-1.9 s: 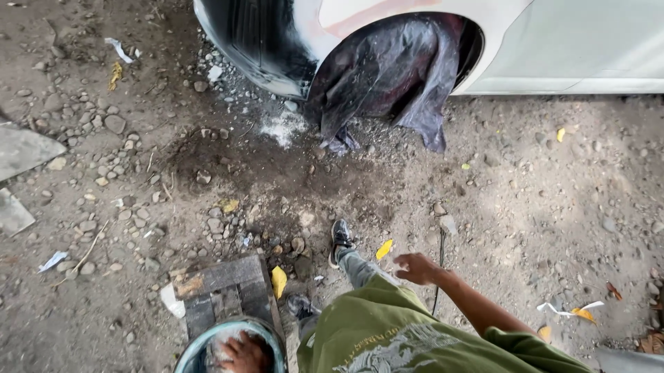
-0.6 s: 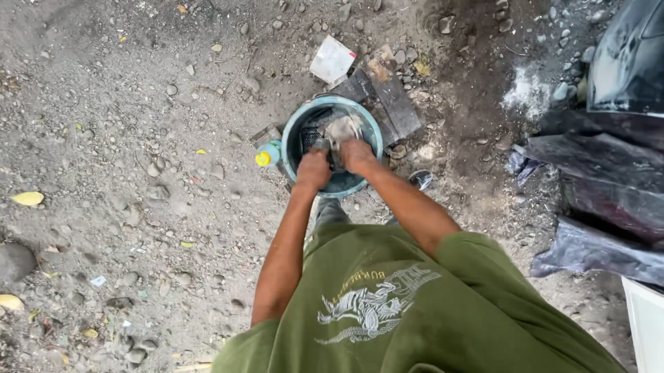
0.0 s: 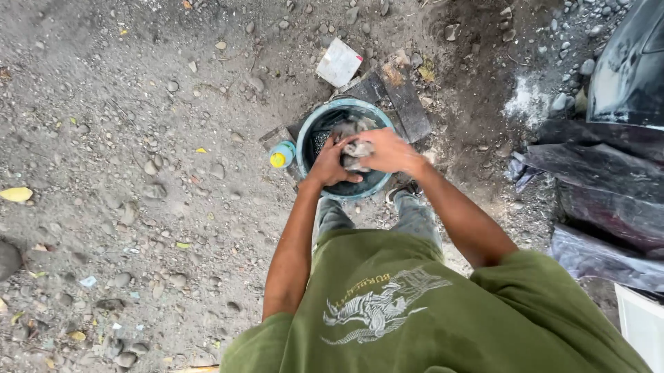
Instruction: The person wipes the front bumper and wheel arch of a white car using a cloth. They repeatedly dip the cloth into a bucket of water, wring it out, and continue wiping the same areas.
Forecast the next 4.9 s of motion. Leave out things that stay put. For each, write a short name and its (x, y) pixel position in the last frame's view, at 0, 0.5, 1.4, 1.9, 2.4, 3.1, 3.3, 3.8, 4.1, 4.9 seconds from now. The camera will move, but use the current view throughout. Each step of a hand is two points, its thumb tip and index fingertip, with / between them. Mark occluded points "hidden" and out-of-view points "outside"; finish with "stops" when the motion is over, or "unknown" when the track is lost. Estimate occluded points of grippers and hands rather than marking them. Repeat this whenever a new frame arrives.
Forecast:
grey-beige cloth rag: (355, 151) (356, 160) (335, 160) (324, 141) (338, 150) (342, 122) (343, 122) (344, 123) (346, 133) (330, 103)
left hand: (357, 179)/(355, 134) (370, 179)/(356, 150) (339, 124)/(339, 125) (316, 118)/(312, 122) (325, 137)/(323, 121) (347, 137)/(345, 122) (346, 140)/(338, 128) (364, 128)/(355, 117) (349, 153)/(335, 106) (329, 105)/(318, 93)
right hand: (366, 162)/(365, 148) (367, 133)/(358, 135) (320, 185)/(321, 159) (319, 177)/(326, 139) (342, 168)/(333, 134) (337, 164)/(338, 141) (343, 145)/(336, 110) (346, 120)/(334, 103) (352, 149)/(335, 116) (307, 165)/(316, 105)

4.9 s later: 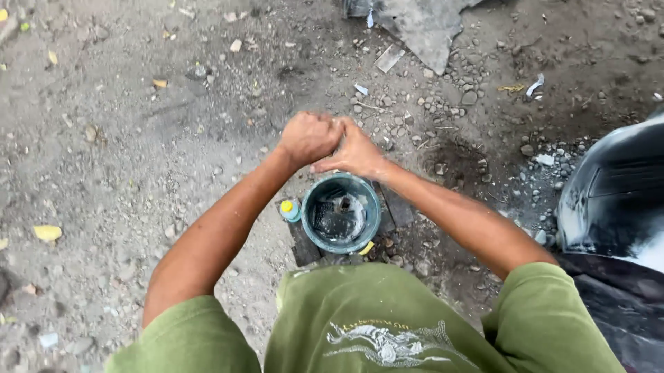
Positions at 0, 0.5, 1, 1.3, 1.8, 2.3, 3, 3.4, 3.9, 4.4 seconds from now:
grey-beige cloth rag: (338, 135) (332, 104) (338, 137) (391, 166) (480, 313) outside (477, 241) (522, 214) outside outside
left hand: (337, 141)/(332, 134) (334, 111)/(328, 114) (343, 149)/(350, 135) (383, 186)/(400, 138) (490, 301)/(500, 299) outside (493, 234)/(474, 229) (534, 221)/(520, 222) outside (565, 255)/(555, 253)
right hand: (318, 165)/(330, 128) (321, 85)/(344, 88) (342, 132)/(331, 114) (383, 188)/(391, 172) (459, 307)/(492, 301) outside outside outside outside outside

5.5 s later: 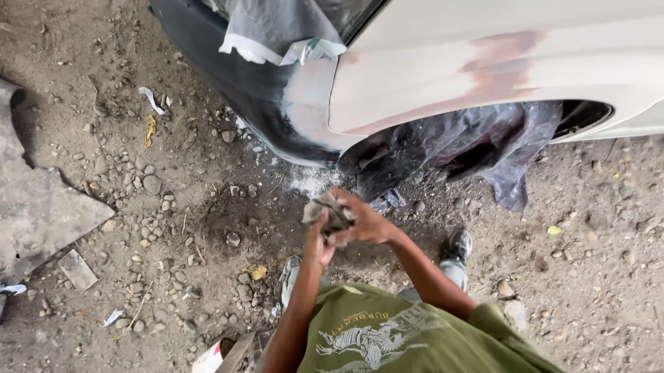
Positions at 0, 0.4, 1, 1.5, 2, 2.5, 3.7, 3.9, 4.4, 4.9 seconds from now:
grey-beige cloth rag: (329, 216) (385, 38) (309, 146) (498, 57) outside (392, 131) (412, 150) (360, 78) (345, 208) (349, 309)
left hand: (326, 217)/(325, 202) (427, 71)/(420, 25) (326, 173)/(322, 148) (525, 77)/(532, 48) (659, 88)/outside (375, 144)/(365, 144) (346, 250)/(344, 243) (280, 285)/(281, 280) (211, 294)/(216, 290) (350, 338)/(335, 291)
right hand: (336, 244)/(332, 197) (437, 208)/(440, 192) (414, 232)/(413, 221) (489, 230)/(487, 222) (560, 238)/(557, 230) (476, 238)/(473, 228) (417, 161)/(426, 135) (349, 102)/(342, 86) (344, 204)/(348, 196) (355, 304)/(357, 297)

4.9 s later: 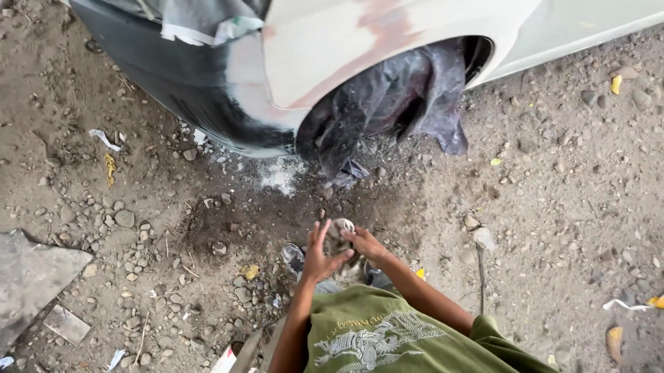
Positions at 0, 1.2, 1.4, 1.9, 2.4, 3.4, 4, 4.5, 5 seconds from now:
grey-beige cloth rag: (341, 238) outside outside (446, 242) (499, 145) outside outside outside outside
left hand: (346, 249)/(325, 222) (409, 371)/(396, 354) (406, 372)/(402, 363) (416, 230)/(434, 230) (511, 67)/(493, 71) (441, 103)/(439, 108) (436, 103)/(433, 109) (444, 101)/(440, 108) (482, 30)/(482, 36)
right hand: (344, 230)/(346, 230) (441, 372)/(425, 342) outside/(432, 346) (459, 259)/(439, 235) outside outside outside outside outside

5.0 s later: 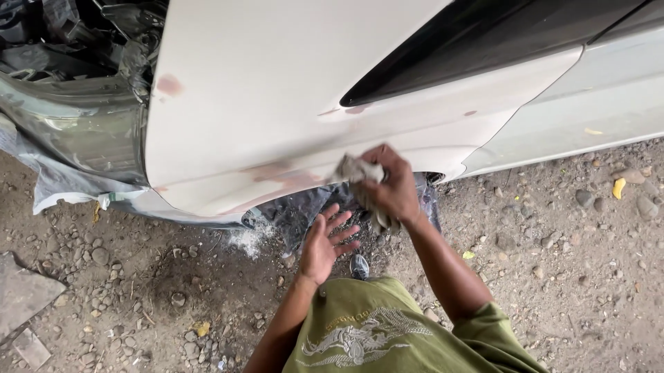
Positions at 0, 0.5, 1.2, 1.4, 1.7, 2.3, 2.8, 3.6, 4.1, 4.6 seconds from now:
grey-beige cloth rag: (363, 178) (310, 146) (299, 138) (364, 189) (538, 99) (518, 30) (415, 81) (529, 96) (481, 164) (393, 205)
left hand: (323, 215)/(341, 207) (343, 153)/(325, 135) (328, 152)/(320, 134) (384, 202)/(360, 167) (402, 205)/(369, 157) (407, 207)/(401, 193) (393, 224)/(388, 212) (360, 232)/(357, 222) (334, 257)/(332, 246) (344, 253)/(344, 243)
right hand: (353, 176)/(357, 164) (408, 194)/(410, 174) (398, 216)/(393, 201) (405, 214)/(394, 181) (541, 110)/(524, 109) (491, 55)/(509, 24) (403, 108)/(422, 85) (504, 115)/(521, 94) (485, 157)/(491, 152) (397, 188)/(397, 186)

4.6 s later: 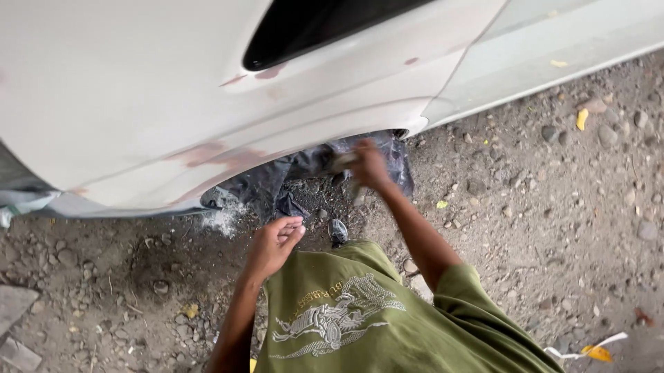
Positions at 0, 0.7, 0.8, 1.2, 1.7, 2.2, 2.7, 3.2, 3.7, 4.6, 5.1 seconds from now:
grey-beige cloth rag: (352, 171) (279, 223) (296, 209) (415, 114) (393, 124) (401, 115) (144, 209) (210, 367) outside outside outside
left hand: (300, 231)/(300, 220) (251, 264)/(250, 253) (253, 263)/(252, 253) (262, 264)/(262, 256) (282, 202)/(283, 197) (248, 270)/(249, 265) (186, 359)/(184, 353) (226, 366)/(200, 345) outside outside outside
right hand: (353, 152)/(354, 150) (267, 212)/(262, 205) (298, 196)/(297, 187) (413, 108)/(422, 114) (382, 128)/(362, 132) (408, 105)/(410, 103) (143, 225)/(140, 216) outside/(188, 364) outside outside outside

